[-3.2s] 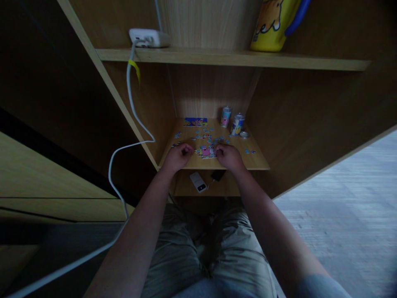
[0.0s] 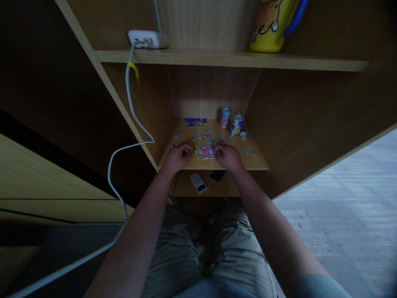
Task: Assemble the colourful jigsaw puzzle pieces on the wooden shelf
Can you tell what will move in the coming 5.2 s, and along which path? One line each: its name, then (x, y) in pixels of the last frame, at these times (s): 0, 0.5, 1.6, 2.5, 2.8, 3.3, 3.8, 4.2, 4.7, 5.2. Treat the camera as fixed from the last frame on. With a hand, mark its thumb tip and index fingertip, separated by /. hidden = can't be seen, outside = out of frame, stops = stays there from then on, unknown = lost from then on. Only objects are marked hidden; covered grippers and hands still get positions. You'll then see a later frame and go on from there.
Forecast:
small colourful jigsaw piece: hidden hidden hidden hidden hidden (189, 148) (191, 150) (197, 152) stops

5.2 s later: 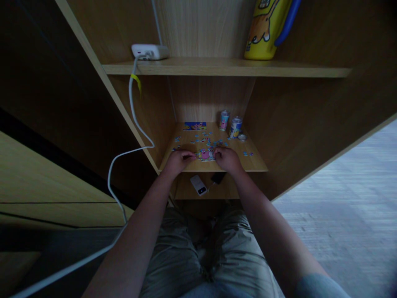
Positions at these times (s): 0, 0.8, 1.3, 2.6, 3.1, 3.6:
right hand: (217, 154)/(213, 157) (217, 154)/(213, 157) (217, 155)/(213, 157) (216, 154)/(213, 157) (216, 157)/(211, 160) (228, 148)/(222, 149)

